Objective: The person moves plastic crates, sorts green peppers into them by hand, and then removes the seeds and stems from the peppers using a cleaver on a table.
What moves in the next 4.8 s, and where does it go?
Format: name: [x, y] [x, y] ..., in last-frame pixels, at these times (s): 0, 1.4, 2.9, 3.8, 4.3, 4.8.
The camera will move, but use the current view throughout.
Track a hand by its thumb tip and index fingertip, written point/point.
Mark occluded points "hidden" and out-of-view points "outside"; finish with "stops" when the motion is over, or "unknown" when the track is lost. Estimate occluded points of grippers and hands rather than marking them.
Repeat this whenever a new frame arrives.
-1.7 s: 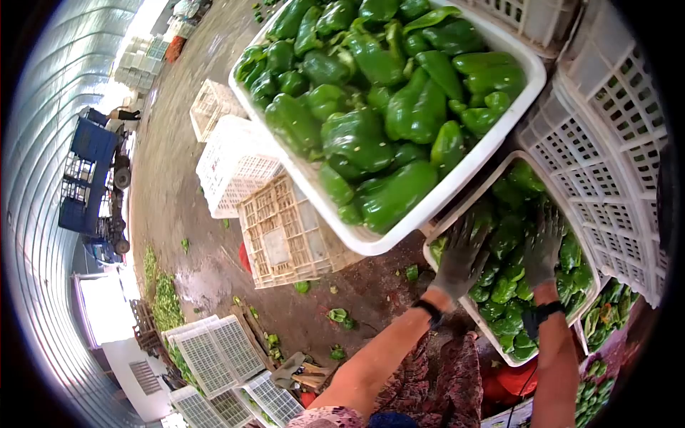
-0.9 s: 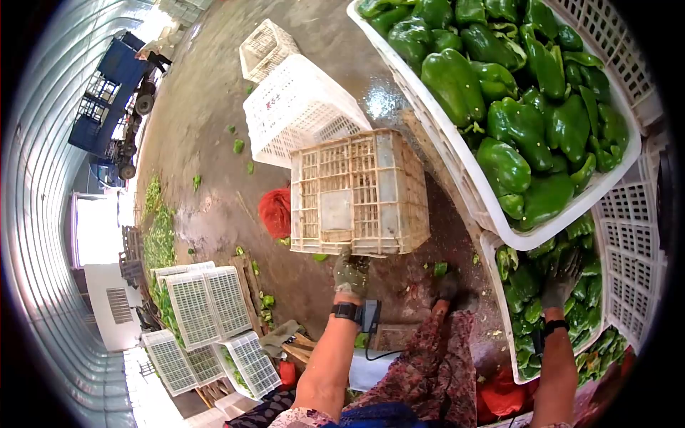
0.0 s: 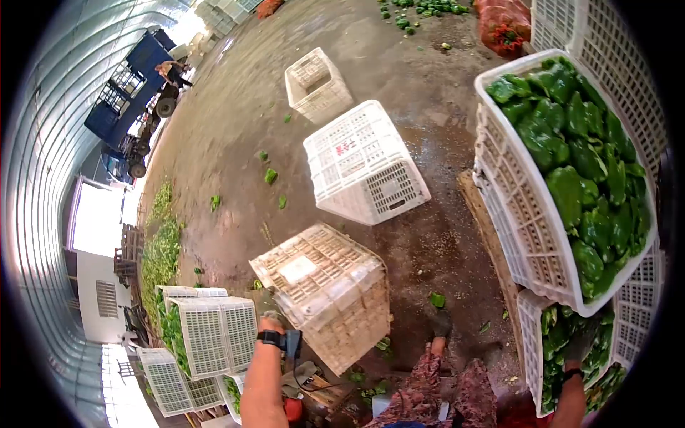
dirty beige plastic crate: [324, 294] [285, 249] stops
left hand: [269, 287]/[278, 287] [425, 351]/[423, 347] [587, 347]/[601, 337] [601, 334]/[615, 319] [601, 326]/[615, 312] [605, 327]/[615, 308]
right hand: [582, 330]/[596, 316] [566, 341]/[581, 325] [579, 363]/[594, 356] [586, 380]/[594, 379] [587, 376]/[595, 376] [585, 401]/[585, 404]

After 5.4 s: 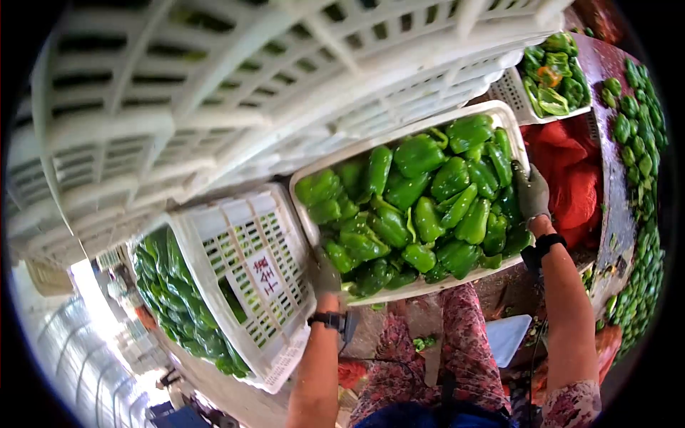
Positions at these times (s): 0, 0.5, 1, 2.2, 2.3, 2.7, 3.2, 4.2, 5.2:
white crate of green peppers: [412, 209] [418, 216] [428, 226] [443, 254] [446, 256] [450, 276] [440, 335] [341, 408] [294, 405]
left hand: [319, 249]/[315, 248] [324, 256]/[328, 252] [335, 265]/[339, 265] [344, 261]/[348, 255] [351, 261]/[349, 256] [354, 273]/[354, 268] [335, 365]/[340, 356] outside/[298, 420] [267, 414]/[276, 409]
right hand: [516, 164]/[519, 168] [517, 162]/[518, 163] [522, 158]/[518, 157] [543, 225]/[535, 223] [541, 238]/[534, 237] [544, 269]/[536, 265] [552, 309]/[544, 304] outside outside

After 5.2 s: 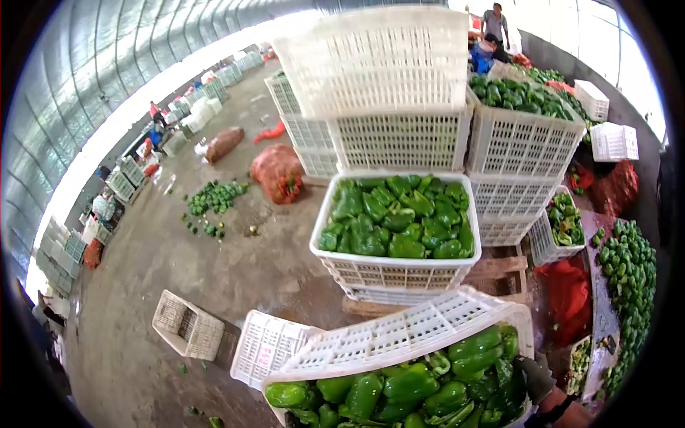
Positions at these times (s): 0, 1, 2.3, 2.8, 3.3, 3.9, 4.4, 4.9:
white crate of green peppers: [405, 374] [395, 188] [384, 143] [373, 162] [414, 187] [378, 181] [375, 179] [380, 183]
left hand: [288, 418]/[298, 419] [295, 186]/[303, 197] [301, 135]/[309, 143] [307, 134]/[315, 141] [260, 152]/[279, 165] [273, 164]/[279, 156] [271, 167]/[282, 157] [276, 197]/[287, 188]
right hand: [518, 363]/[514, 360] [510, 170]/[506, 170] [495, 156]/[492, 154] [496, 144]/[495, 148] [471, 143]/[469, 143] [482, 139]/[477, 135] [515, 147]/[508, 137] [526, 189]/[518, 185]

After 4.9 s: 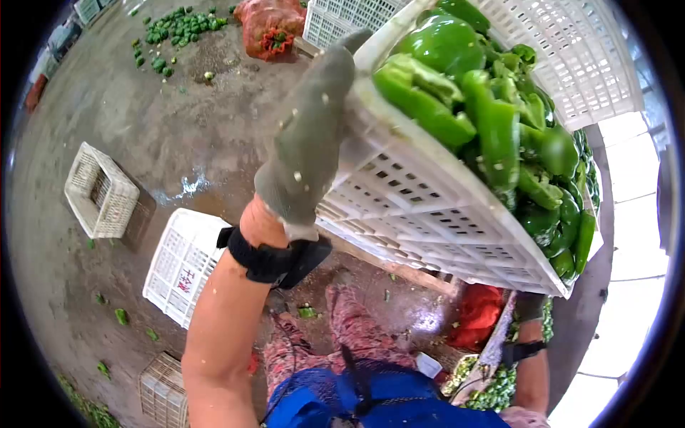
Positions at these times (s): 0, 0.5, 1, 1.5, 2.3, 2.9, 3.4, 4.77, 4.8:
green pepper half: hidden hidden [306, 243] [306, 243] [320, 306] hidden hidden hidden hidden
left hand: [336, 100]/[353, 83] [327, 165]/[334, 149] [305, 291]/[296, 265] [299, 310]/[297, 302] [284, 311]/[274, 290] [487, 269]/[565, 214] [577, 155]/[595, 127] [546, 168]/[548, 106] [549, 166]/[551, 103]
right hand: [555, 263]/[549, 247] [525, 272]/[516, 252] [429, 291]/[423, 294] [315, 244]/[323, 246] [341, 319]/[346, 297] [614, 152]/[626, 127] [577, 253]/[599, 216] [616, 146]/[598, 129] [618, 151]/[599, 133]

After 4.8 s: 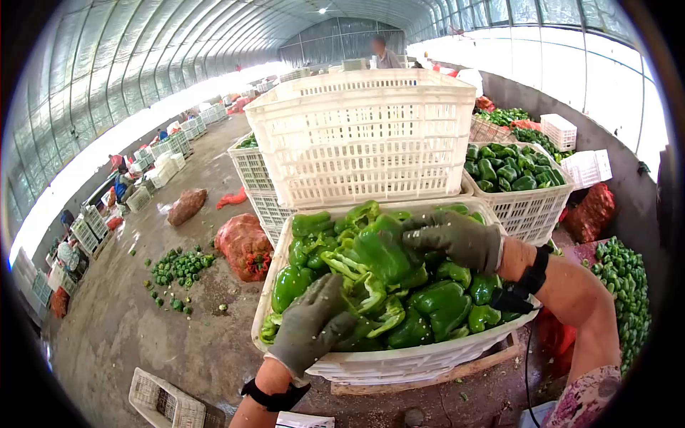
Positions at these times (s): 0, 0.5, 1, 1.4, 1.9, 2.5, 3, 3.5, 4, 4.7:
large cut green pepper: [387, 250] [382, 351] [369, 407] [307, 409] [323, 251] hidden hidden hidden hidden hidden
left hand: [349, 315]/[336, 276] [366, 355]/[358, 317] [354, 413]/[355, 377] [285, 415]/[284, 379] [310, 255]/[312, 232] [343, 259]/[345, 227] outside/[351, 402] outside outside unknown
right hand: [406, 241]/[395, 239] [391, 328]/[380, 335] [357, 397]/[365, 375] [398, 423]/[378, 409] outside/[416, 422] [471, 267]/[452, 238] [345, 283]/[330, 274] [305, 394]/[294, 387] [287, 386]/[276, 382] outside

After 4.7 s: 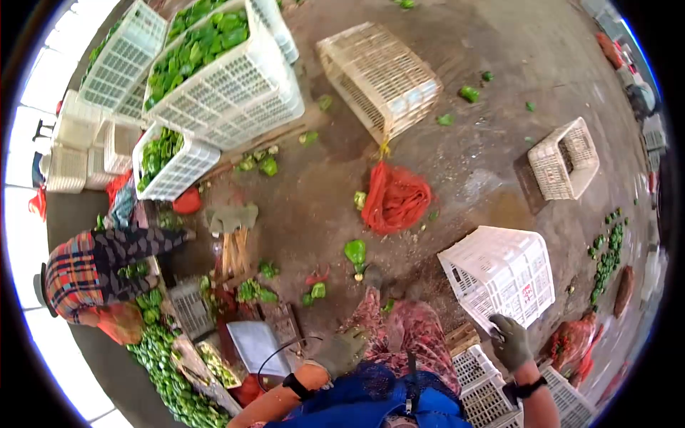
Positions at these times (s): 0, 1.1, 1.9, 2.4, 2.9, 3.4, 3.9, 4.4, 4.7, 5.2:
curved green pepper piece: [318, 290] [318, 290] [334, 289] [354, 258] [353, 256] [358, 246] [355, 252] [356, 253] [356, 257] [358, 272]
small green pepper piece: [387, 306] [387, 306] [403, 312] [370, 260] hidden hidden hidden hidden hidden hidden
broad glossy green pepper piece: [355, 251] [355, 251] [355, 251] [355, 251] [354, 244] [359, 243] [366, 251] [366, 256] [367, 256] [369, 270]
left hand: [366, 348]/[367, 338] [323, 293]/[315, 295] [331, 292]/[329, 289] [351, 262]/[353, 258] [350, 260]/[351, 255] [359, 255]/[359, 250] [354, 256]/[357, 250] [352, 257]/[357, 250] [360, 263]/[359, 255] [346, 279]/[352, 272]
right hand: [496, 337]/[494, 320] [370, 246]/[364, 242] [399, 313]/[402, 310] [368, 254]/[370, 248] [359, 244]/[359, 238] [360, 243]/[359, 239] [358, 238]/[357, 235] [358, 242]/[350, 234] [379, 213]/[369, 204] [406, 186]/[404, 183]

